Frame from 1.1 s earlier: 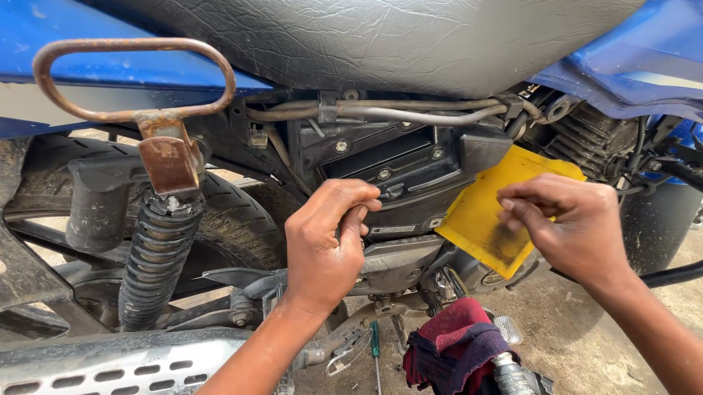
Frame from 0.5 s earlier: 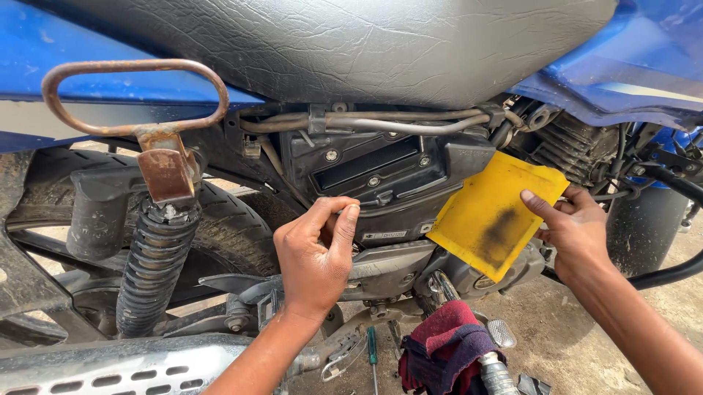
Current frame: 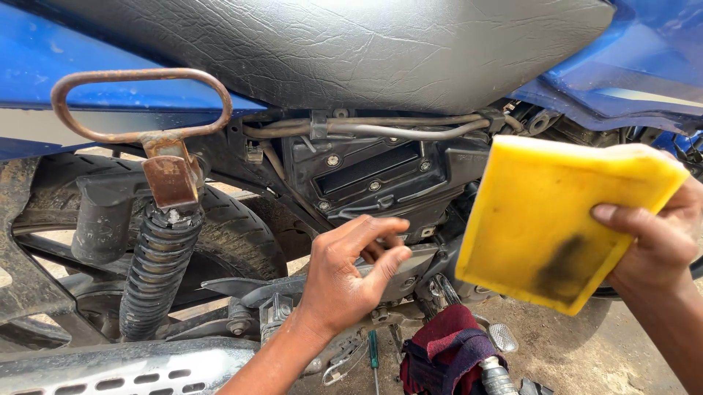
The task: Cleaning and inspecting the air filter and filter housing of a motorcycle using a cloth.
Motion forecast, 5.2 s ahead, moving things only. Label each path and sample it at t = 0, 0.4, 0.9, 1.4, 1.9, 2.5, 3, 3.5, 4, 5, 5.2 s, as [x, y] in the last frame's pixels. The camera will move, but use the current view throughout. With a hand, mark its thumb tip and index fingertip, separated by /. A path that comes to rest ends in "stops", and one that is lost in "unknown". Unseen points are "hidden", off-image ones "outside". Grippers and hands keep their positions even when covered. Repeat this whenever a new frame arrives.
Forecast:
yellow and cream foam air filter: [558, 219] [440, 272] [411, 282] [411, 283] [411, 285] [414, 293] [403, 261] [400, 237] [387, 211] [376, 189] [371, 182]
left hand: [405, 253]/[407, 229] [365, 252]/[376, 240] [345, 280]/[346, 262] [345, 281]/[346, 265] [345, 285]/[346, 266] [342, 293]/[349, 271] [331, 260]/[336, 239] [335, 245]/[341, 222] [335, 259]/[340, 223] [356, 237]/[326, 212] [348, 221]/[302, 189]
right hand: [604, 205]/[609, 170] [486, 343]/[501, 299] [453, 325]/[464, 296] [451, 323]/[463, 286] [449, 327]/[464, 284] [451, 342]/[462, 286] [441, 293]/[454, 265] [433, 271]/[449, 238] [410, 226]/[425, 196] [418, 219]/[417, 182] [413, 206]/[414, 170]

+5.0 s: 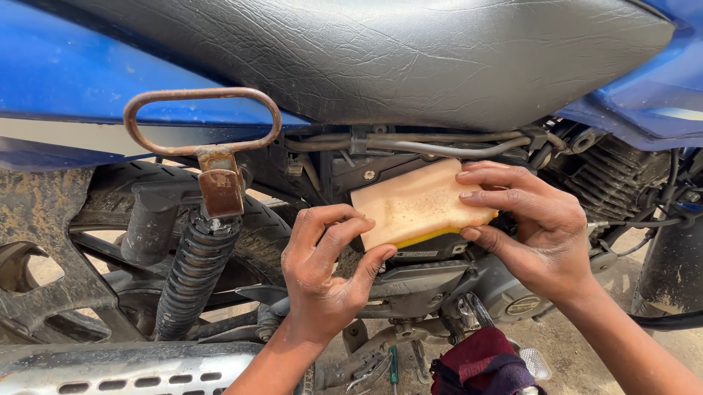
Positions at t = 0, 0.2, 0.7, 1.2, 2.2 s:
yellow and cream foam air filter: [420, 204] [414, 197] [408, 181] [404, 178] [402, 172]
left hand: [396, 251]/[368, 224] [388, 235]/[345, 200] [375, 198]/[308, 178] [377, 192]/[313, 172] [375, 183]/[315, 166]
right hand: [461, 236]/[463, 199] [455, 222]/[458, 186] [436, 183]/[492, 154] [438, 179]/[485, 143] [440, 168]/[479, 148]

